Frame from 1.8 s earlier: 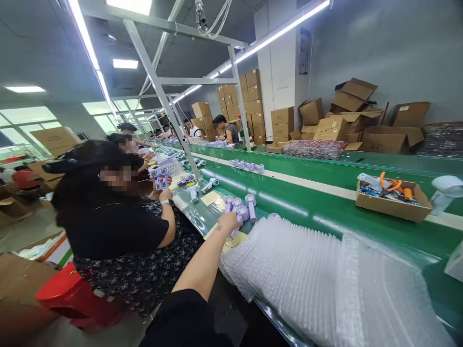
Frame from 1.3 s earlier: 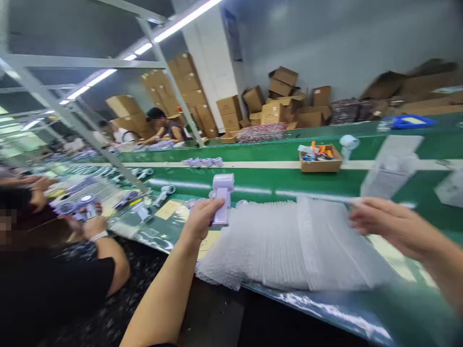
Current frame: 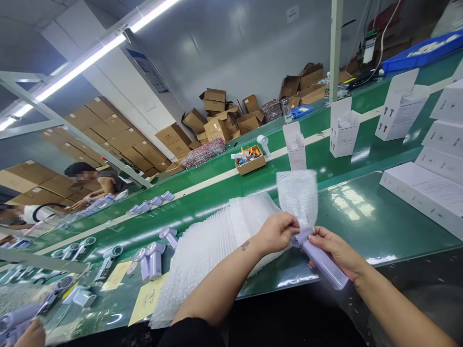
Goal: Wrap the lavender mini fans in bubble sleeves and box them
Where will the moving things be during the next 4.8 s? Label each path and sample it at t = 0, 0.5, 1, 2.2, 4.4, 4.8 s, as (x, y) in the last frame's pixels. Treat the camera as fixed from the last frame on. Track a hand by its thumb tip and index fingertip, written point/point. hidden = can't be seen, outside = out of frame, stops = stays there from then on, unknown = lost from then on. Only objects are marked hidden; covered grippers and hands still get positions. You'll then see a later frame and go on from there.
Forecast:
lavender mini fan: (320, 257) (330, 243) (342, 225) (306, 190) hidden hidden
lavender mini fan: hidden hidden hidden hidden (159, 230) (299, 192)
bubble wrap sleeve: (297, 200) (312, 187) (311, 207) (304, 189) hidden hidden
white product box: (425, 196) (425, 196) (425, 196) (432, 208) (299, 150) (299, 150)
left hand: (294, 229)/(295, 230) (305, 231)/(307, 229) (319, 201)/(319, 205) (282, 166)/(278, 170) (166, 226)/(165, 233) (299, 217)/(294, 220)
right hand: (310, 238)/(308, 234) (325, 226)/(328, 222) (329, 208)/(334, 213) (434, 228)/(422, 219) unknown

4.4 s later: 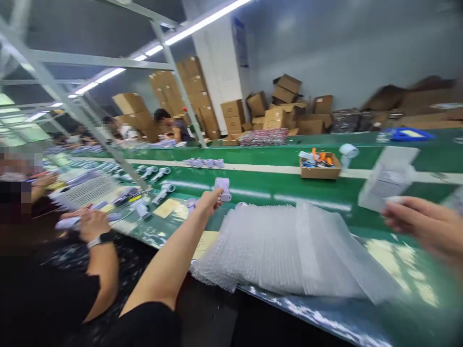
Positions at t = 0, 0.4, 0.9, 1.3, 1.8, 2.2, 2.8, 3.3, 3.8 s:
lavender mini fan: (221, 191) (455, 251) outside outside outside outside outside outside outside
bubble wrap sleeve: hidden (374, 272) (391, 259) (403, 270) (434, 293) (449, 299) outside (436, 275) outside
left hand: (228, 190)/(225, 196) (440, 283)/(411, 277) (397, 287)/(397, 291) (394, 270)/(396, 275) (427, 291)/(424, 275) (457, 317)/outside outside outside outside

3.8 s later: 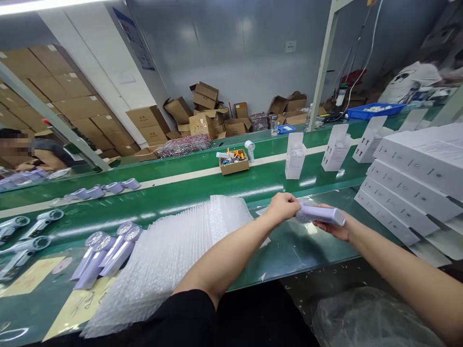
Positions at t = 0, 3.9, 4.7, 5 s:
lavender mini fan: hidden (116, 236) (310, 263) (298, 265)
bubble wrap sleeve: hidden hidden (262, 220) (274, 219)
left hand: (297, 209)/(298, 209) (117, 243)/(109, 248) (266, 242)/(266, 243) (278, 238)/(280, 237)

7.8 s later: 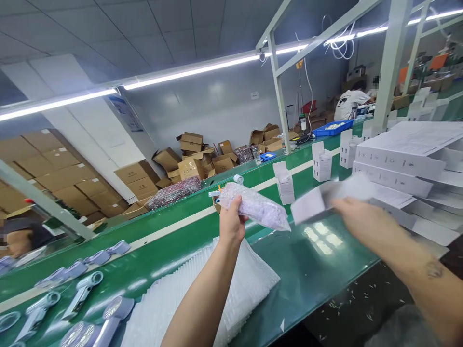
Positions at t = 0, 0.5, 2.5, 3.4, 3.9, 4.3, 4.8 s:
lavender mini fan: (255, 206) (287, 199) hidden hidden hidden hidden hidden
lavender mini fan: hidden hidden (130, 280) (308, 260) (303, 282) (301, 287) (311, 286)
bubble wrap sleeve: (257, 207) (287, 196) hidden hidden hidden hidden hidden
bubble wrap sleeve: hidden hidden hidden (248, 254) (270, 247) (265, 239) (275, 230)
white product box: (329, 198) (287, 244) (269, 192) stops
left hand: (243, 196)/(238, 193) (284, 211)/(277, 199) (136, 294)/(129, 307) (265, 293)/(265, 293) (278, 259)/(279, 258) (277, 258)/(274, 257) (298, 286)/(301, 280)
right hand: (340, 216)/(337, 217) (287, 240)/(284, 225) (234, 269)/(236, 260) (313, 256)/(305, 253) (305, 273)/(293, 263) (296, 276)/(289, 268) (302, 266)/(297, 259)

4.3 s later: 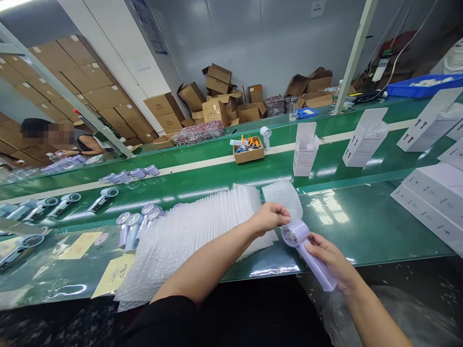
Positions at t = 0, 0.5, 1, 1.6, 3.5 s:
lavender mini fan: (308, 253) (319, 256) (330, 249) (342, 200) hidden
bubble wrap sleeve: (282, 200) (298, 195) (302, 202) (323, 211) hidden
white product box: hidden (438, 218) (438, 218) (438, 218) (303, 214)
left hand: (291, 221)/(288, 219) (307, 252)/(311, 248) (314, 245)/(323, 238) (334, 189)/(330, 191) unknown
right hand: (307, 243)/(300, 233) (317, 237)/(311, 227) (329, 234)/(328, 229) (338, 199)/(335, 197) (313, 208)/(325, 184)

